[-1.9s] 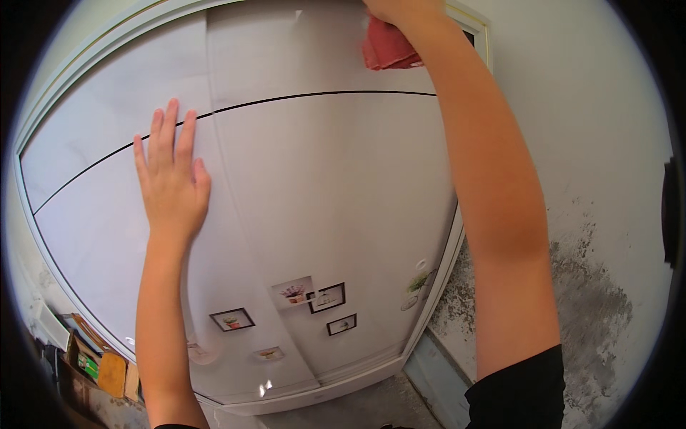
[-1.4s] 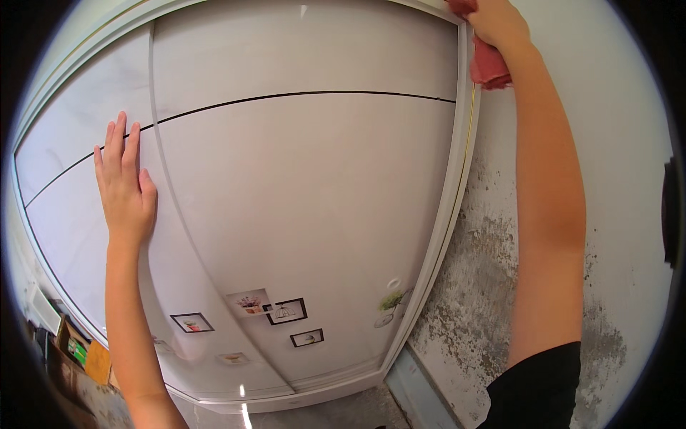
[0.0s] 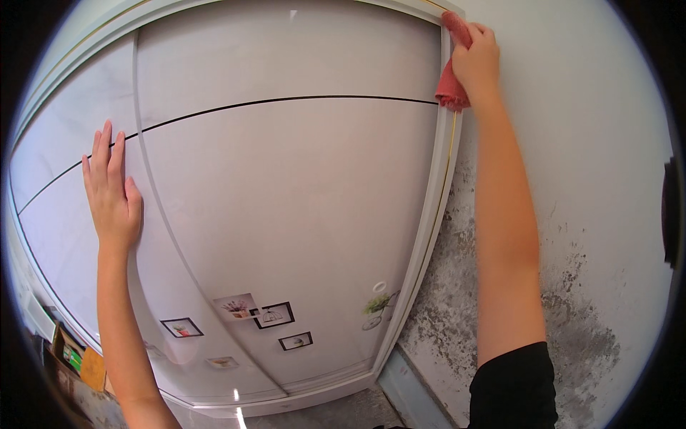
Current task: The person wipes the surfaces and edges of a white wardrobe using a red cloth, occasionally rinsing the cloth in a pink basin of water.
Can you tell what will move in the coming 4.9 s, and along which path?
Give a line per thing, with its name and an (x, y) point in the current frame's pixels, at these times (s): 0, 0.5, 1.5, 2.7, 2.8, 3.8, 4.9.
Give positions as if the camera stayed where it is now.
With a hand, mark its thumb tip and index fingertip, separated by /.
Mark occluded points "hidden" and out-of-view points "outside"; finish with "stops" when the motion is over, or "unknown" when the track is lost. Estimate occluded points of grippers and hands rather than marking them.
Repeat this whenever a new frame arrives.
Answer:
red cloth: (452, 71) (448, 68) (448, 66) (457, 71) (457, 76) (445, 181) (423, 238)
right hand: (456, 32)/(459, 21) (459, 33)/(457, 19) (464, 32)/(461, 14) (458, 27)/(462, 26) (457, 30)/(462, 29) (448, 145)/(456, 139) (429, 207)/(437, 201)

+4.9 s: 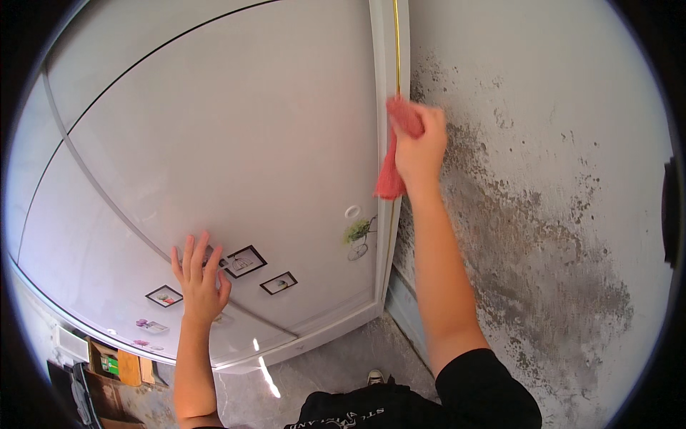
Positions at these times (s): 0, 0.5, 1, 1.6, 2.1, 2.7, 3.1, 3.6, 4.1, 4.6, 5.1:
red cloth: (393, 150) (401, 129) (406, 150) (407, 173) (397, 252) (383, 289) (383, 304) (382, 312) (384, 317) (372, 303) (355, 310)
left hand: (214, 272)/(218, 246) (223, 283)/(229, 263) (227, 293)/(232, 278) (228, 286)/(233, 274) (278, 319)/(284, 310) (331, 332)/(339, 323) stops
right hand: (395, 113)/(405, 105) (400, 92)/(414, 85) (404, 122)/(420, 116) (403, 142)/(417, 139) (397, 232)/(405, 231) (386, 278)/(389, 278) (386, 291)/(389, 290) (384, 300)/(387, 298) (383, 310)/(387, 305) (372, 310)/(374, 298) (354, 320)/(357, 305)

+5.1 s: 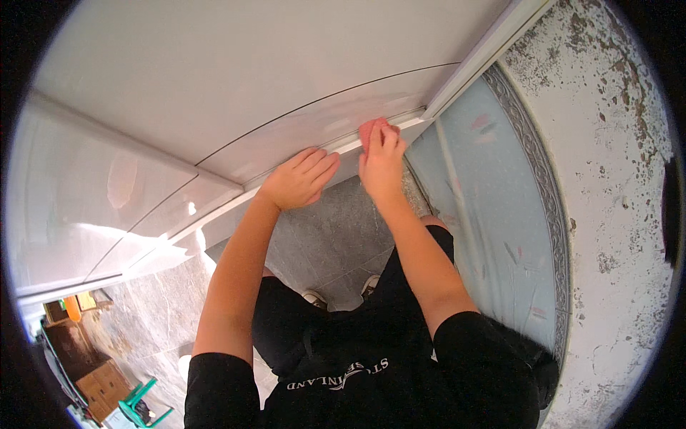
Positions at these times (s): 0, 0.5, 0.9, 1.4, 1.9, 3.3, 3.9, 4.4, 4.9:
red cloth: (371, 133) (276, 175) (401, 124) (264, 183) (259, 200) (142, 392) (200, 378) (220, 365) (225, 369)
left hand: (318, 186)/(337, 162) (254, 232)/(236, 208) (246, 232)/(234, 205) (243, 233)/(238, 205) (244, 231)/(238, 205) (140, 398)/(147, 385) (204, 389)/(209, 386) (229, 373)/(217, 372) (235, 366)/(230, 361)
right hand: (366, 156)/(377, 123) (277, 193)/(274, 166) (402, 145)/(402, 116) (268, 200)/(257, 175) (273, 211)/(250, 192) (127, 389)/(133, 376) (191, 377)/(190, 366) (213, 357)/(210, 353) (222, 369)/(219, 368)

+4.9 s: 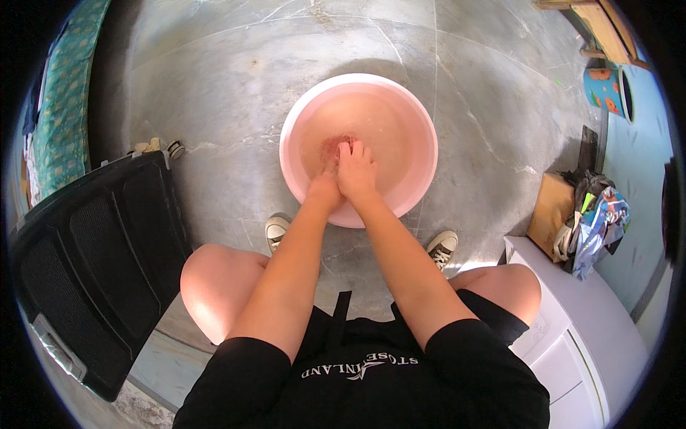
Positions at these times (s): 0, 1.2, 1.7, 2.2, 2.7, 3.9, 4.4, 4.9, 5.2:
red cloth: (338, 150) (349, 149) (346, 152) (349, 187) (371, 153) (369, 158) (369, 161) (358, 163) (365, 170)
left hand: (339, 182)/(344, 160) (341, 136)/(357, 140) (343, 151)/(351, 148) (361, 160)/(368, 165) (361, 164)/(363, 153) (361, 174)/(359, 162) (369, 181)/(367, 176) (363, 177)/(361, 172) (359, 189)/(360, 181)
right hand: (344, 157)/(346, 146) (349, 180)/(353, 172) (351, 174)/(352, 161) (375, 172)/(355, 145) (380, 168)/(377, 169) (384, 165)/(379, 148) (387, 162)/(384, 153) (381, 161)/(369, 146) (385, 170)/(377, 160)

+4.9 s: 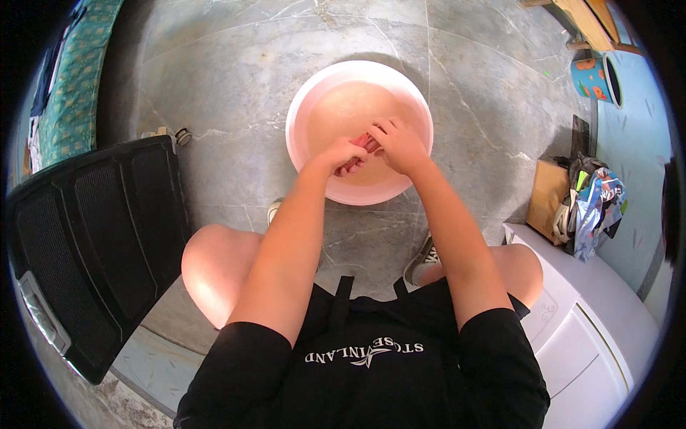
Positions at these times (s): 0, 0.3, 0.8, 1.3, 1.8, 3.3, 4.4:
red cloth: (363, 146) (370, 154) (375, 142) (381, 149) (380, 159) hidden hidden
left hand: (368, 158)/(366, 155) (364, 171)/(365, 164) (376, 158)/(369, 157) (376, 162)/(377, 152) (370, 159)/(371, 154) unknown
right hand: (385, 145)/(374, 130) (389, 154)/(381, 146) (388, 142)/(382, 126) (399, 155)/(397, 154) (398, 169)/(395, 170) unknown

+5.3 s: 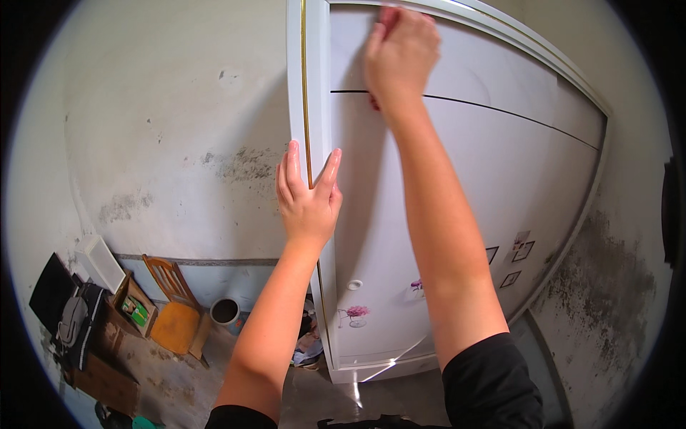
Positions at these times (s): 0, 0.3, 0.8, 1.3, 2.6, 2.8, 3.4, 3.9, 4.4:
red cloth: (386, 48) (344, 44) (495, 80) (527, 83) (520, 89) (543, 103) (511, 78) (336, 44) (346, 93)
left hand: (327, 181)/(338, 152) (319, 182)/(331, 154) (300, 184)/(313, 155) (301, 185)/(314, 155) (300, 184)/(313, 155) (300, 181)/(310, 155) (315, 184)/(329, 156) (320, 187)/(337, 156) (323, 186)/(340, 156)
right hand: (388, 23)/(408, 10) (339, 26)/(347, 10) (489, 56)/(495, 42) (523, 71)/(530, 61) (519, 69)/(523, 57) (548, 85)/(551, 75) (517, 64)/(524, 56) (328, 32)/(329, 15) (342, 116)/(334, 85)

